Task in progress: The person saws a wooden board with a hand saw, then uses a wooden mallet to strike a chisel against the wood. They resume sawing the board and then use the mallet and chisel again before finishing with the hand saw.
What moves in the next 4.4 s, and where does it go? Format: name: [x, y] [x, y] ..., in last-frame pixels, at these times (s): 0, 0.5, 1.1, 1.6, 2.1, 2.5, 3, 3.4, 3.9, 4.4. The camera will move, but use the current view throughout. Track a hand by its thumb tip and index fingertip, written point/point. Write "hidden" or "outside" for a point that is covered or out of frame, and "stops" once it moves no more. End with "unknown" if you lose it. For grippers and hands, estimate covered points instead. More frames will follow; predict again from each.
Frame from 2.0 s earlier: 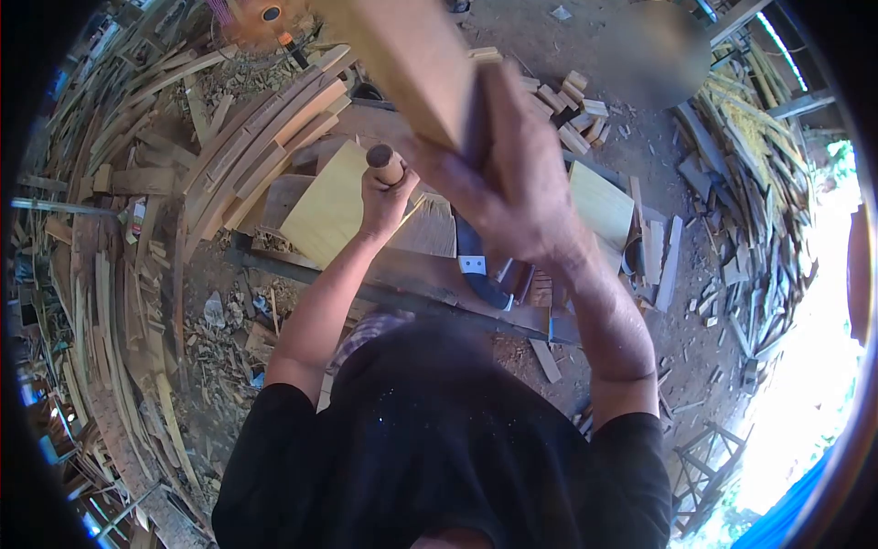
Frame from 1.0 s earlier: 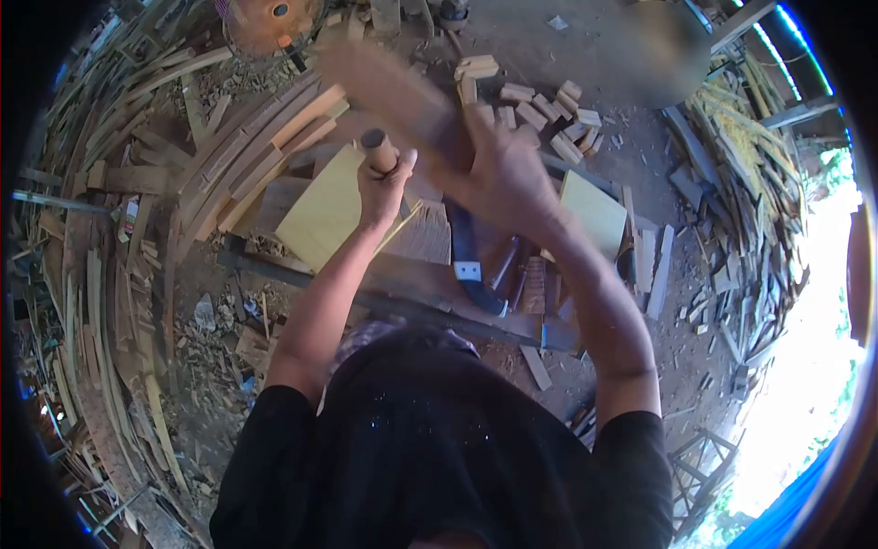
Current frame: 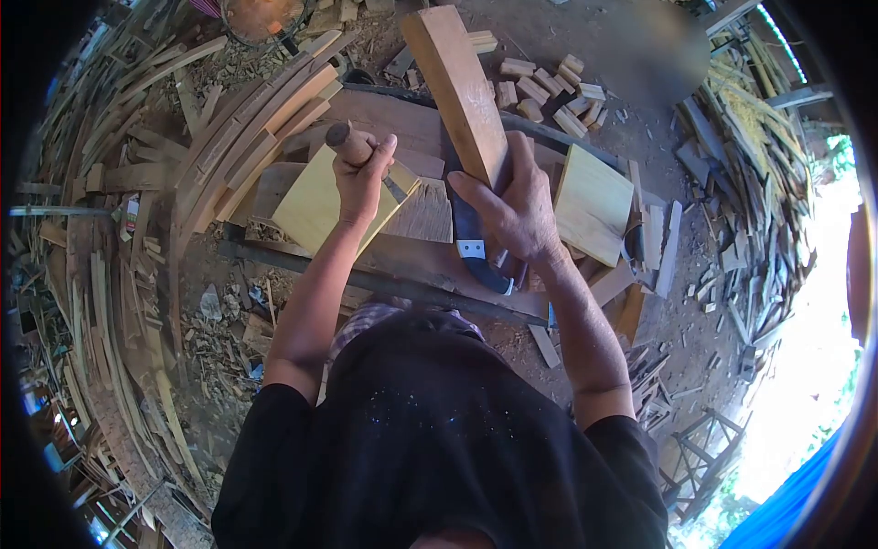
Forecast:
long wooden block mallet: [460, 99] [460, 108] [448, 101] [372, 137] [399, 91] [410, 103] [433, 105] [444, 108] [453, 111] [450, 84]
wooden-handled chisel: [359, 154] [369, 160] [370, 156] [363, 155] [355, 153] [369, 155] [383, 148] [383, 134] [386, 139] [383, 144]
left hand: [392, 139]/[378, 152] [400, 146]/[385, 157] [402, 143]/[389, 152] [397, 149]/[392, 147] [386, 137]/[373, 148] [399, 139]/[386, 150] [412, 139]/[400, 154] [414, 126]/[401, 141] [414, 132]/[401, 144] [409, 141]/[397, 148]
right hand: [453, 178]/[491, 151] [457, 189]/[496, 162] [453, 188]/[490, 154] [411, 196]/[434, 148] [418, 180]/[454, 121] [427, 190]/[465, 136] [446, 190]/[482, 144] [454, 191]/[485, 143] [461, 190]/[490, 145] [449, 166]/[494, 103]

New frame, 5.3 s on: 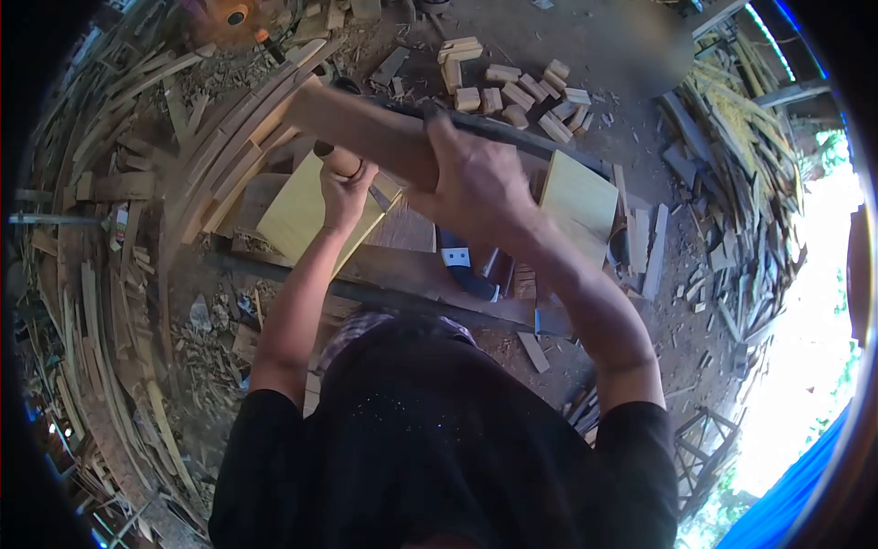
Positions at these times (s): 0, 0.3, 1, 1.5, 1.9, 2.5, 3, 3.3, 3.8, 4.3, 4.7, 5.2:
long wooden block mallet: [368, 133] [353, 155] [445, 97] [420, 96] [351, 131] [412, 38] [361, 131] [374, 27] [364, 124] [322, 32] [355, 117] [343, 141]
wooden-handled chisel: [344, 163] [349, 184] [364, 154] [368, 148] [364, 172] [370, 158] [363, 165] [372, 156] [366, 157] [361, 158] [363, 166] [354, 169]
left hand: [375, 155]/[366, 162] [378, 170]/[368, 176] [395, 144]/[380, 157] [398, 144]/[384, 149] [394, 153]/[383, 161] [400, 149]/[387, 158] [393, 153]/[379, 166] [398, 148]/[387, 161] [391, 141]/[380, 147] [390, 153]/[378, 164] [394, 159]/[388, 165] [387, 162]/[376, 173]
right hand: [405, 184]/[432, 134] [407, 204]/[427, 156] [446, 181]/[483, 146] [434, 172]/[472, 138] [398, 187]/[418, 135] [363, 103]/[406, 32] [414, 181]/[435, 140] [381, 152]/[409, 90] [415, 175]/[439, 128] [383, 160]/[413, 96] [397, 194]/[426, 138] [399, 181]/[413, 136]

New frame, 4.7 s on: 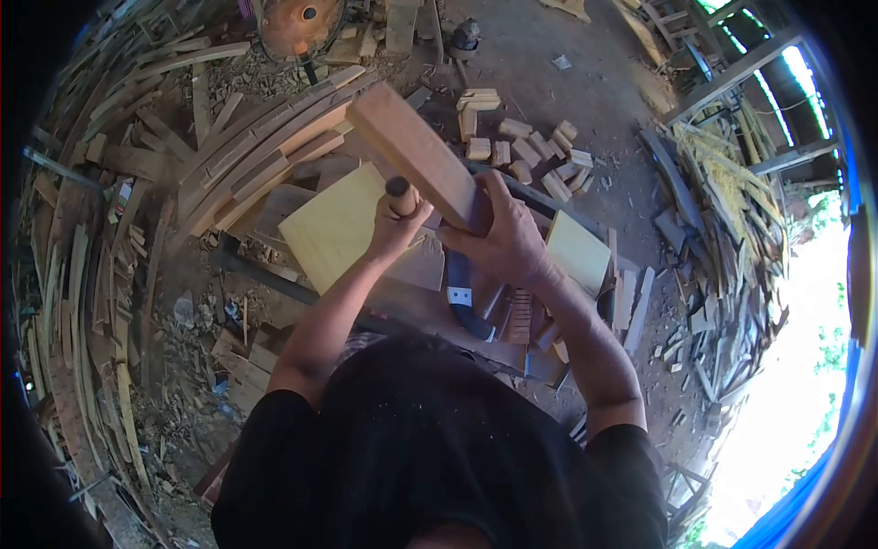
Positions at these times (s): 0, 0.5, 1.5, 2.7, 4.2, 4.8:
long wooden block mallet: [421, 158] [406, 176] [615, 58] [529, 235] [443, 145] [607, 78]
wooden-handled chisel: [402, 200] [393, 201] [402, 192] [433, 227] [414, 187] [423, 201]
left hand: [431, 199]/[425, 203] [425, 201]/[413, 208] [429, 194]/[419, 201] [459, 222]/[447, 232] [442, 187]/[428, 197] [448, 203]/[434, 211]
right hand: [447, 232]/[476, 189] [448, 221]/[465, 185] [447, 174]/[481, 128] [513, 276]/[519, 276] [470, 203]/[498, 169] [507, 134]/[544, 105]

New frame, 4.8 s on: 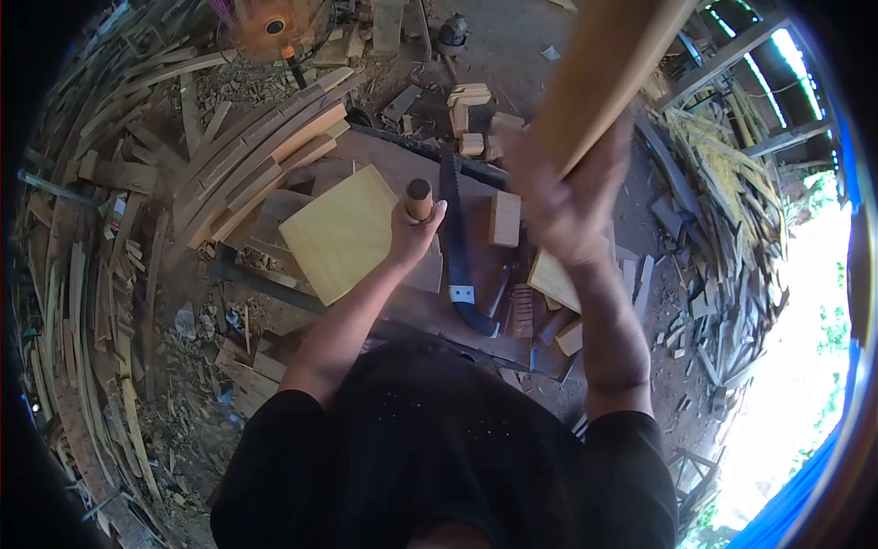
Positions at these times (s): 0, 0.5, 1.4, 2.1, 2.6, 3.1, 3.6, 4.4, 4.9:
long wooden block mallet: [604, 75] [423, 186] [426, 166] [439, 104] [637, 55] [444, 190] [427, 142] [498, 181] [526, 229]
wooden-handled chisel: [418, 203] [413, 203] [403, 204] [418, 206] [422, 203] [415, 210] [420, 214] [422, 251] [464, 303]
left hand: [444, 203]/[431, 212] [438, 192]/[428, 201] [432, 210]/[428, 211] [442, 210]/[431, 219] [445, 208]/[433, 212] [443, 213]/[430, 221] [444, 223]/[436, 226] [451, 243]/[437, 252] [482, 295]/[465, 295]
right hand: [503, 137]/[539, 104] [456, 237]/[483, 200] [452, 250]/[474, 199] [489, 179]/[503, 147] [543, 110]/[574, 74] [466, 254]/[478, 220] [475, 230]/[497, 181] [504, 256]/[523, 230] [517, 273]/[521, 272]

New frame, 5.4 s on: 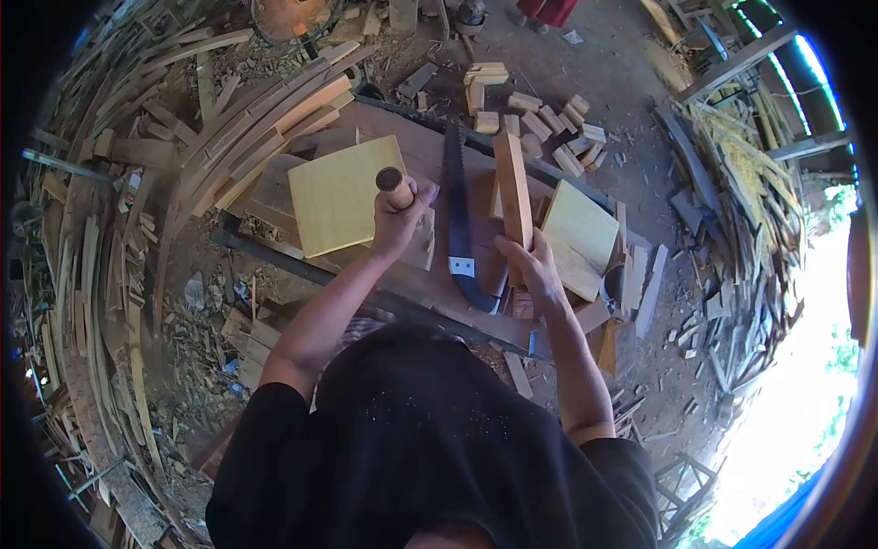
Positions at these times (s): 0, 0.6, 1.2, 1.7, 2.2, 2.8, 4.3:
long wooden block mallet: [513, 189] [492, 176] [531, 49] [670, 16] [421, 147] outside [480, 161]
wooden-handled chisel: [399, 194] [411, 179] [425, 169] [427, 172] [415, 180] [421, 176] [385, 194]
left hand: [433, 189]/[416, 196] [444, 183]/[429, 192] [448, 182]/[435, 189] [446, 186]/[434, 186] [439, 184]/[429, 190] [445, 189]/[431, 193] [420, 198]/[403, 204]
right hand: [502, 241]/[512, 239] [484, 231]/[501, 224] [493, 108]/[531, 90] [552, 117]/[550, 67] [439, 211]/[463, 183] [470, 96]/[492, 60] [478, 242]/[490, 212]

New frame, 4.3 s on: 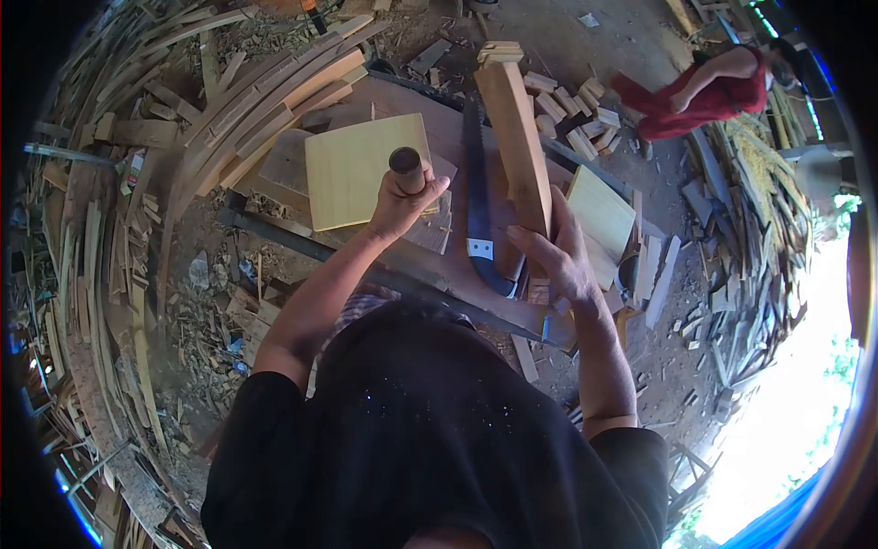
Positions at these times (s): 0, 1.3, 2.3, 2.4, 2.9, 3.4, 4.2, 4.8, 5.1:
long wooden block mallet: [516, 145] [511, 68] [514, 151] [513, 152] [525, 149] [506, 143] [459, 173] [518, 200] [498, 217]
wooden-handled chisel: [409, 174] [420, 176] [381, 164] [382, 163] [405, 167] [435, 176] [420, 179] stops
left hand: [446, 180]/[427, 186] [448, 181]/[435, 183] [424, 167]/[404, 171] [424, 166]/[404, 170] [444, 177]/[423, 180] [435, 186]/[432, 185] [439, 186]/[437, 180] [450, 190]/[441, 188] [445, 185]/[433, 189]
right hand: [513, 231]/[523, 200] [525, 173]/[542, 130] [513, 215]/[522, 202] [513, 217]/[521, 206] [518, 217]/[524, 204] [505, 218]/[518, 196] [476, 237]/[497, 210] [511, 255]/[521, 246] [508, 271]/[513, 260]

